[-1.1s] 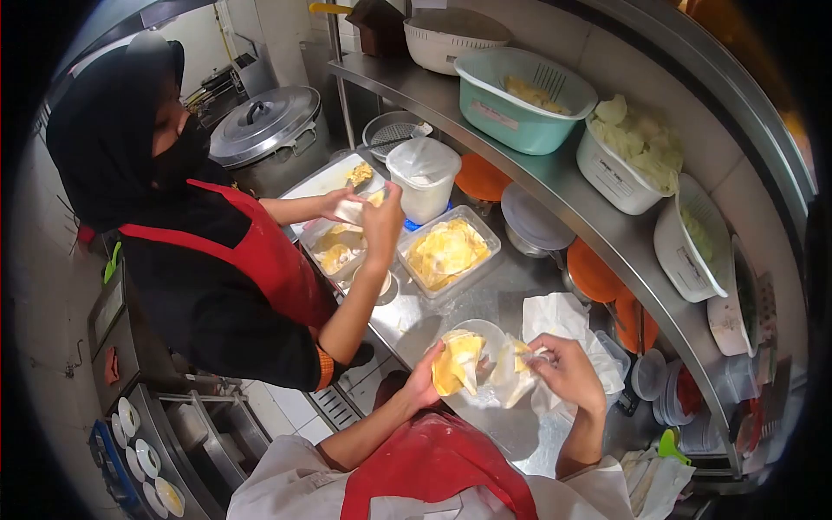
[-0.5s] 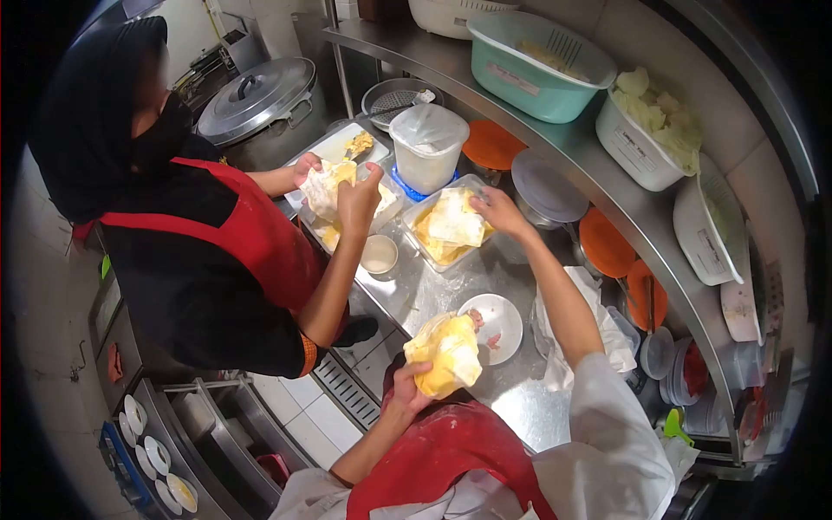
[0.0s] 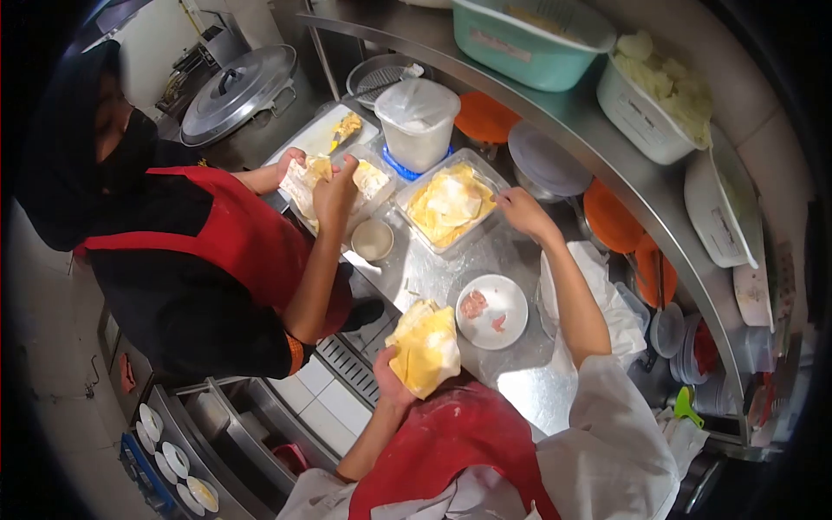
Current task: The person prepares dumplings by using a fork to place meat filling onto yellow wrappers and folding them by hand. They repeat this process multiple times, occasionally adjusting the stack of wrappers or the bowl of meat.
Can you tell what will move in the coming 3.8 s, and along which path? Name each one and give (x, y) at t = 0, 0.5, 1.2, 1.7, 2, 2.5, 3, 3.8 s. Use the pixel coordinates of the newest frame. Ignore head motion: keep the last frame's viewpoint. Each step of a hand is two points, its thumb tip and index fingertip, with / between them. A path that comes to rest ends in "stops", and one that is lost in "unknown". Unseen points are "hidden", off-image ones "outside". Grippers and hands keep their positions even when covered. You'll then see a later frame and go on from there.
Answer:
metal fork: hidden (509, 322) (506, 322) (499, 320) (492, 311) (505, 318) (493, 314) (492, 323)
left hand: (394, 349)/(417, 329) (399, 339)/(414, 324) (426, 338)/(440, 323) (427, 338)/(441, 323) (428, 338)/(443, 323) (410, 345)/(425, 327) (420, 346)/(427, 327) (426, 342)/(419, 321)
right hand: (497, 201)/(496, 203) (521, 342)/(515, 319) (514, 339)/(503, 319) (511, 338)/(504, 321) (499, 332)/(498, 319) (522, 328)/(509, 323) (503, 336)/(501, 321) (504, 339)/(495, 328)

